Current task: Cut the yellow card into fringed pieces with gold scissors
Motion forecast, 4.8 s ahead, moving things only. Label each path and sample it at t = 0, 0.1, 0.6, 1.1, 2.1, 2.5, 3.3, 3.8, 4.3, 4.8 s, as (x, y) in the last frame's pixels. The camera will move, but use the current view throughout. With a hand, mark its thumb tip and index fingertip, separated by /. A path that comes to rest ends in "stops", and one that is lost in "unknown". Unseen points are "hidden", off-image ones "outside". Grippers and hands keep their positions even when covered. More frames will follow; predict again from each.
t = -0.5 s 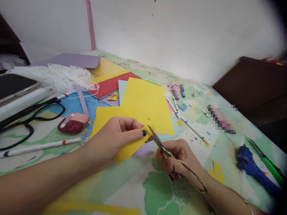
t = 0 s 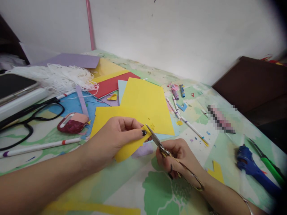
right hand: (155, 163)/(161, 170) (155, 163)/(161, 169) (154, 166)/(162, 169) (152, 165)/(163, 170) (155, 166)/(163, 169) (155, 166)/(164, 169) (153, 169)/(164, 169) (152, 169)/(161, 170) (151, 165)/(162, 169) (151, 165)/(163, 169)

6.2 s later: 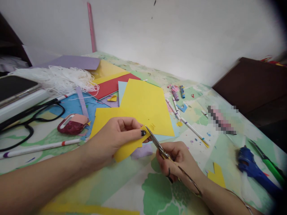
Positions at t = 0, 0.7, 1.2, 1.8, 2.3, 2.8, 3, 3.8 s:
right hand: (152, 168)/(161, 172) (152, 168)/(161, 172) (163, 164)/(163, 170) (153, 167)/(162, 172) (153, 167)/(161, 173) (159, 165)/(163, 171) (159, 168)/(167, 171) (151, 167)/(160, 173)

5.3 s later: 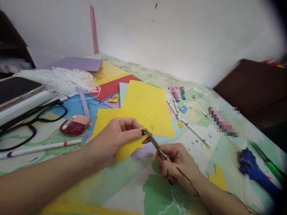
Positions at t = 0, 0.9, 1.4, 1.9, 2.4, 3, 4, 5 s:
gold scissors: (167, 158) (167, 159) (174, 161) (178, 151) (171, 159) (166, 159) stops
small yellow card piece: (132, 146) (132, 145) (129, 128) (130, 128) (133, 136) (137, 130) (136, 134) (136, 133)
left hand: (147, 129)/(141, 135) (148, 130)/(141, 134) (143, 116)/(137, 116) (143, 116)/(139, 117) (146, 124)/(140, 130) (149, 128)/(146, 137) (150, 130)/(147, 139) (149, 131)/(146, 140)
right hand: (153, 169)/(160, 174) (158, 166)/(163, 171) (160, 172)/(163, 166) (173, 156)/(164, 152) (167, 159)/(163, 167) (153, 159)/(158, 171) (151, 157)/(158, 171) (145, 160)/(159, 170)

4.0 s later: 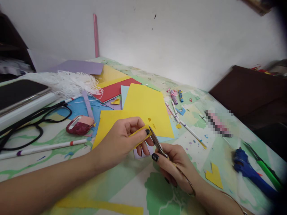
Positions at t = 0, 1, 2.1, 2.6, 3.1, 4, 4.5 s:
right hand: (153, 154)/(159, 167) (147, 157)/(161, 167) (154, 160)/(161, 166) (151, 158)/(162, 166) (149, 159)/(162, 166) (157, 159)/(160, 166) (157, 159)/(161, 166)

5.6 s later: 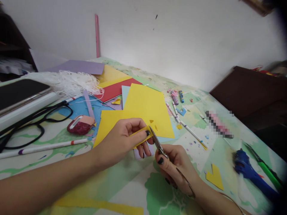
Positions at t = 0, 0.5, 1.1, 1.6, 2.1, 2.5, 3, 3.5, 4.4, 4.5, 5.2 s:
right hand: (155, 158)/(161, 167) (151, 160)/(160, 167) (158, 161)/(163, 168) (154, 158)/(161, 167) (150, 162)/(162, 168) (158, 162)/(162, 169) (155, 159)/(162, 166) (150, 160)/(161, 167) (162, 155)/(161, 167) (161, 156)/(160, 167) (157, 157)/(159, 167)

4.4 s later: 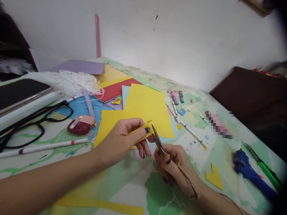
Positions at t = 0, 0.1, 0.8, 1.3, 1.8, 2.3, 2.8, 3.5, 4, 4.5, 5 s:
right hand: (162, 154)/(160, 167) (161, 155)/(160, 167) (157, 157)/(159, 167) (151, 159)/(158, 166) (151, 160)/(158, 167) (161, 158)/(160, 167) (158, 158)/(159, 167) (162, 160)/(158, 167) (156, 159)/(159, 166) (151, 160)/(161, 166) (157, 157)/(157, 166)

